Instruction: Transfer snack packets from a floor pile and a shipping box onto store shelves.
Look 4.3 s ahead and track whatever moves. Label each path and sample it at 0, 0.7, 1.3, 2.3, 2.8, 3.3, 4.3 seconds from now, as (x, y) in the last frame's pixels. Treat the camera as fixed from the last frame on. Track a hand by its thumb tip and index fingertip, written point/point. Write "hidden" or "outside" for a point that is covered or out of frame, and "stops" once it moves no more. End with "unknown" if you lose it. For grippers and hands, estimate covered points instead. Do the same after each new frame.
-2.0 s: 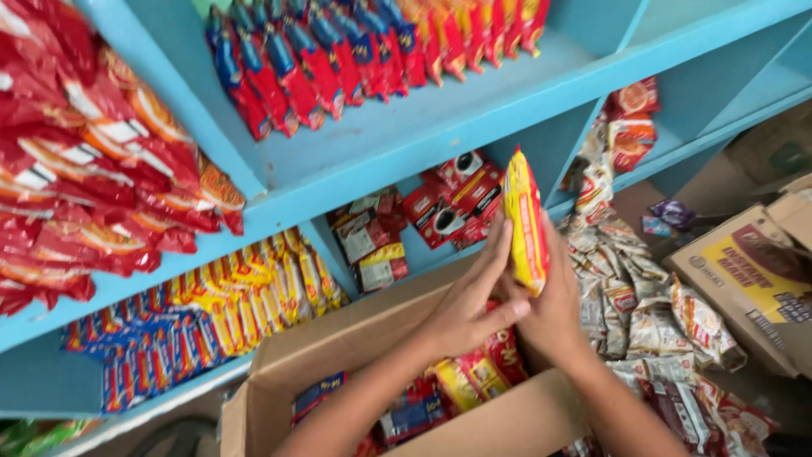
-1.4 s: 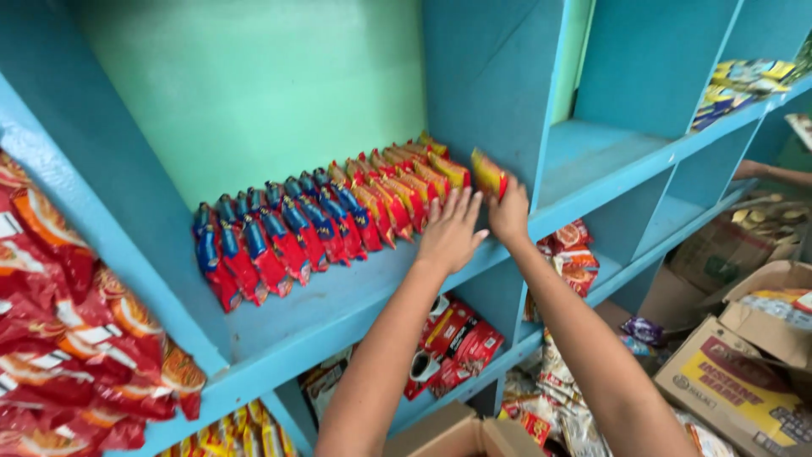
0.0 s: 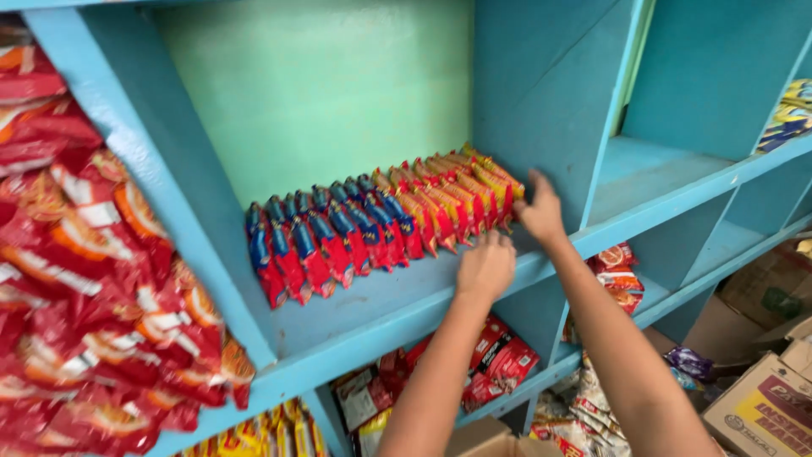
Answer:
left hand: (511, 250)/(501, 247) outside outside outside outside outside (367, 456)/(385, 454)
right hand: (520, 201)/(533, 171) outside outside (447, 439)/(441, 444) (445, 433)/(454, 435) (444, 449)/(445, 448) outside

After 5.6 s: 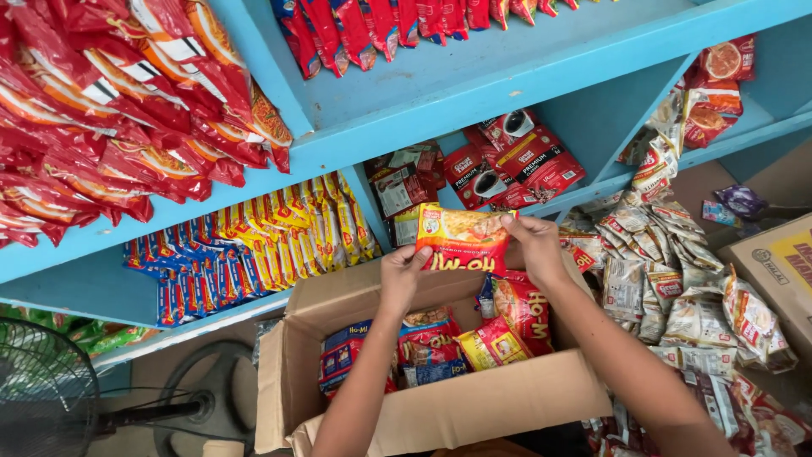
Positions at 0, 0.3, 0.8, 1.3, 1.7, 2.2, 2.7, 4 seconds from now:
red and orange Ho-Mi noodle packet: (462, 240) (463, 239) (476, 172) outside outside outside outside outside
left hand: (428, 247)/(434, 246) (423, 240)/(433, 241) (423, 176)/(439, 183) outside outside outside outside (591, 29)/outside
right hand: (505, 219)/(498, 224) (508, 214)/(505, 226) (514, 219)/(510, 197) (688, 33)/outside outside outside outside outside

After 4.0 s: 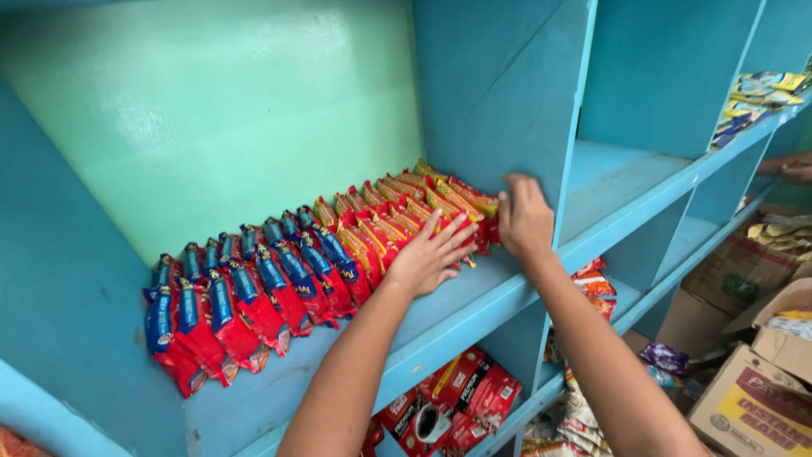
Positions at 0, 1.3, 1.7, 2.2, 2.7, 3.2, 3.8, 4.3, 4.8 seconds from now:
left hand: (457, 277)/(477, 243) (449, 261)/(453, 235) (398, 289)/(421, 262) (397, 286)/(422, 257) (409, 282)/(422, 253) (375, 212)/(332, 215) (398, 262)/(378, 245) outside outside
right hand: (496, 196)/(499, 178) (454, 245)/(483, 204) (445, 227)/(481, 204) (432, 256)/(480, 203) (430, 249)/(482, 200) (431, 249)/(481, 197) (444, 243)/(489, 196) outside/(384, 455) outside

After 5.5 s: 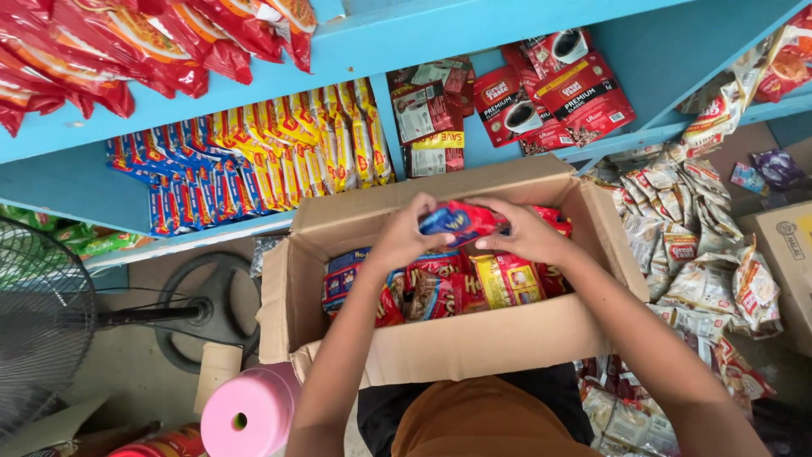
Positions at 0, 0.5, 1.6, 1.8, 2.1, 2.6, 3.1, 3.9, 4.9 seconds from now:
red and blue Ho-Mi noodle packet: (459, 223) (460, 234) (438, 232) (434, 233) (433, 198) outside outside outside outside
left hand: (454, 239)/(434, 213) (381, 186)/(409, 180) (410, 195)/(424, 208) (414, 197)/(415, 203) (407, 151)/(409, 175) outside outside outside (449, 211)/(441, 198)
right hand: (477, 248)/(471, 210) (505, 228)/(517, 237) (472, 239)/(436, 230) (465, 244)/(431, 232) (468, 217)/(431, 199) outside outside outside (459, 214)/(457, 200)

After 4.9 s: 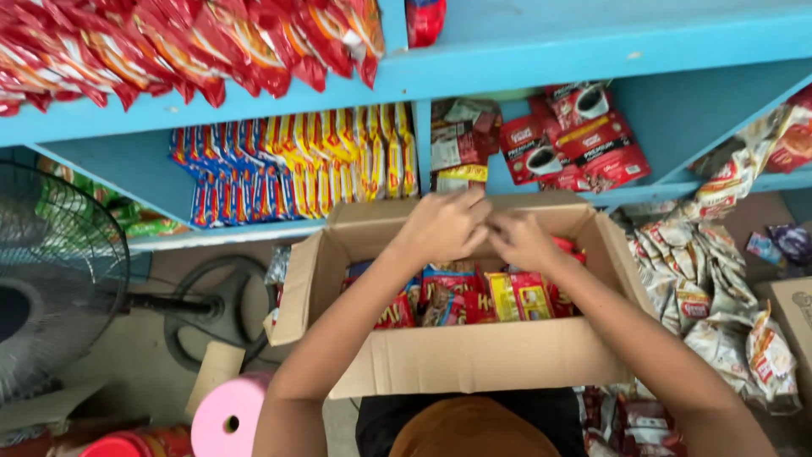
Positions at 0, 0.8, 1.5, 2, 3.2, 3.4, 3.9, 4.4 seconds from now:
red and blue Ho-Mi noodle packet: (457, 307) (446, 305) (470, 245) (447, 237) (473, 3) (470, 5) outside outside
left hand: (482, 228)/(476, 216) (460, 295)/(454, 285) (444, 253)/(439, 246) (414, 210)/(416, 220) (443, 28)/outside (433, 31)/outside (428, 24)/outside (435, 34)/outside
right hand: (489, 236)/(489, 223) (466, 310)/(466, 292) (508, 224)/(493, 234) (489, 250)/(504, 202) (469, 26)/outside (471, 28)/outside (462, 21)/outside (457, 29)/outside

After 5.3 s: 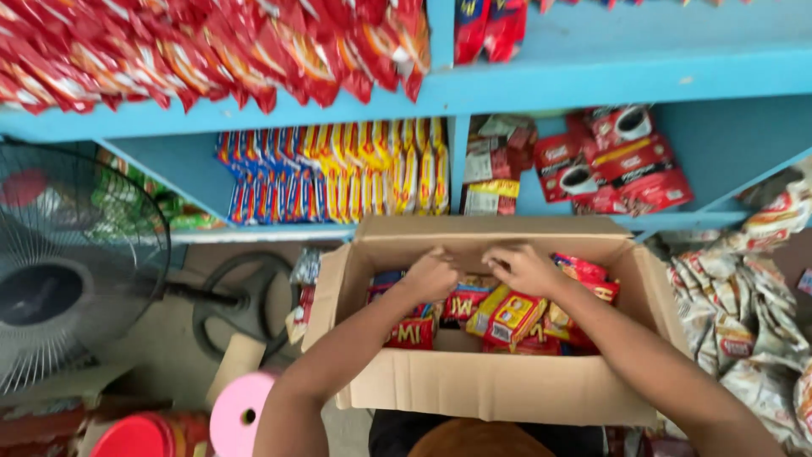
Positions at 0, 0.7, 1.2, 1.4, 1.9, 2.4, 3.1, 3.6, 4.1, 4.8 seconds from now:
red and blue Ho-Mi noodle packet: (469, 301) (470, 307) (478, 298) (483, 294) (469, 287) (466, 253) (550, 10) (528, 18) (526, 26) outside
left hand: (456, 279)/(455, 276) (465, 310)/(455, 294) (472, 287)/(465, 274) (477, 271)/(471, 265) (461, 249)/(458, 254) (454, 201)/(451, 208) (505, 54)/outside (511, 56)/outside (501, 51)/outside (497, 140)/(507, 106)
right hand: (493, 259)/(485, 249) (488, 315)/(493, 293) (488, 295)/(508, 287) (486, 286)/(508, 283) (476, 278)/(481, 265) (482, 279)/(452, 255) (543, 22)/outside (520, 62)/outside (514, 62)/outside (535, 94)/(609, 18)

